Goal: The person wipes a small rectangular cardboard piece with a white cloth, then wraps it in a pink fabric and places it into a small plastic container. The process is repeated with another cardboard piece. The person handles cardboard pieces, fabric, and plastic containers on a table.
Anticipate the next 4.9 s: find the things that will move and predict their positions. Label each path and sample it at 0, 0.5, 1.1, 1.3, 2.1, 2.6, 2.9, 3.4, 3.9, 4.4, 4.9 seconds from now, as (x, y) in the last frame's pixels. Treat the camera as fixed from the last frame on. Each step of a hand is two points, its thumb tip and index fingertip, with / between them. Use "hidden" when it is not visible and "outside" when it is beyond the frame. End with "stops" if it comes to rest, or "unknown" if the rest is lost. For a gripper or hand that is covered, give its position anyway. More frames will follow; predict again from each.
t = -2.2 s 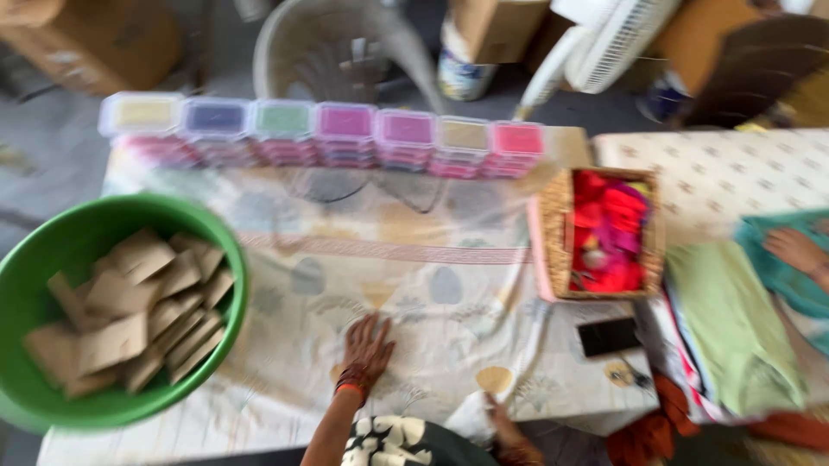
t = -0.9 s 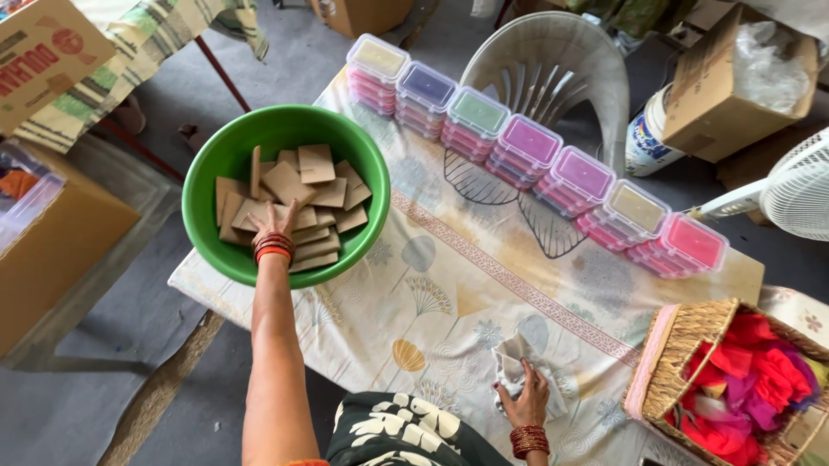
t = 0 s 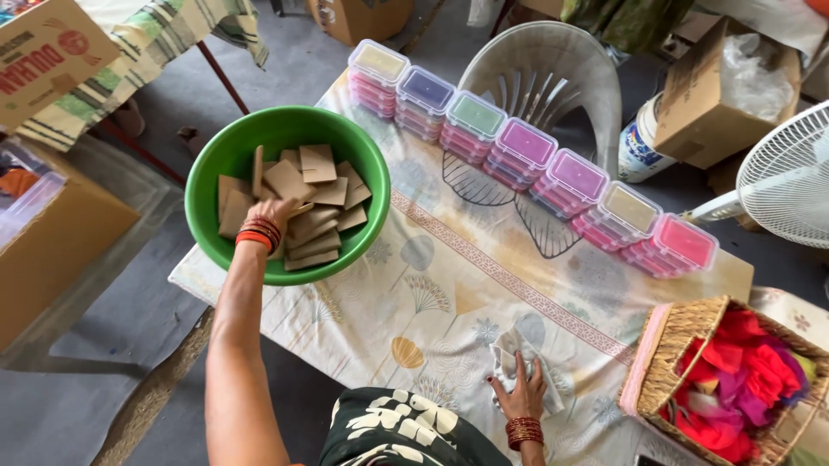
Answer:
white cloth: (521, 368) (520, 368) (518, 368) (520, 364) (530, 390) (521, 381) (528, 388) (513, 374) (495, 335) (493, 322) (495, 334)
brown cardboard piece: hidden hidden hidden hidden (316, 216) (437, 326) (442, 320) (438, 310) stops
brown cardboard piece: hidden hidden hidden hidden (314, 204) (440, 317) (442, 314) (445, 308) (454, 319) (464, 332) (475, 346)
left hand: (283, 228)/(291, 202) (290, 207)/(306, 180) (313, 263)/(330, 236) (316, 257)/(335, 226) (319, 211)/(315, 174) (439, 324)/(445, 283) (439, 323)/(441, 286) (443, 336)/(440, 289) (480, 323)/(495, 324) (481, 318)/(496, 328) (484, 314)/(498, 317)
right hand: (489, 377)/(521, 349) (487, 379)/(518, 352) (485, 381)/(513, 354) (487, 372)/(521, 350) (542, 397)/(536, 389) (548, 391)/(534, 378) (558, 400)/(538, 382) (550, 387)/(531, 365) (478, 370)/(473, 362) (488, 355)/(478, 345) (493, 345)/(494, 327)

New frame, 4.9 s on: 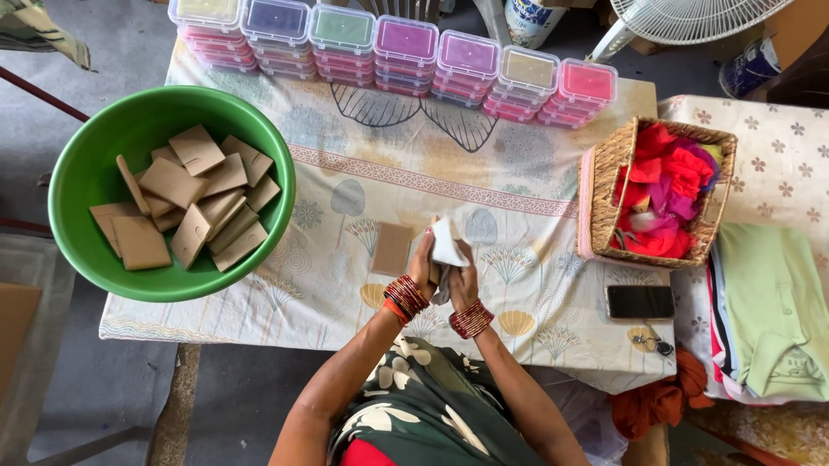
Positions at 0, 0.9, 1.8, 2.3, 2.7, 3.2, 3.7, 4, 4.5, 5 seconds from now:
white cloth: (447, 246) (442, 244) (448, 233) (443, 240) (451, 223) (445, 222) (441, 234) (462, 237) (470, 251) (461, 274)
left hand: (429, 233)/(444, 231) (428, 241)/(448, 247) (426, 236)/(450, 240) (425, 231)/(448, 238) (435, 235)/(452, 241) (426, 236)/(446, 238) (418, 234)/(438, 243) (429, 242)/(450, 248) (435, 248)/(415, 241) (440, 244)/(419, 229)
right hand: (448, 257)/(444, 241) (445, 266)/(448, 244) (446, 262)/(444, 243) (439, 267)/(442, 242) (448, 249)/(443, 233) (438, 253)/(442, 230) (432, 269)/(436, 240) (468, 231)/(463, 234) (463, 246)/(464, 245) (470, 242)/(465, 242)

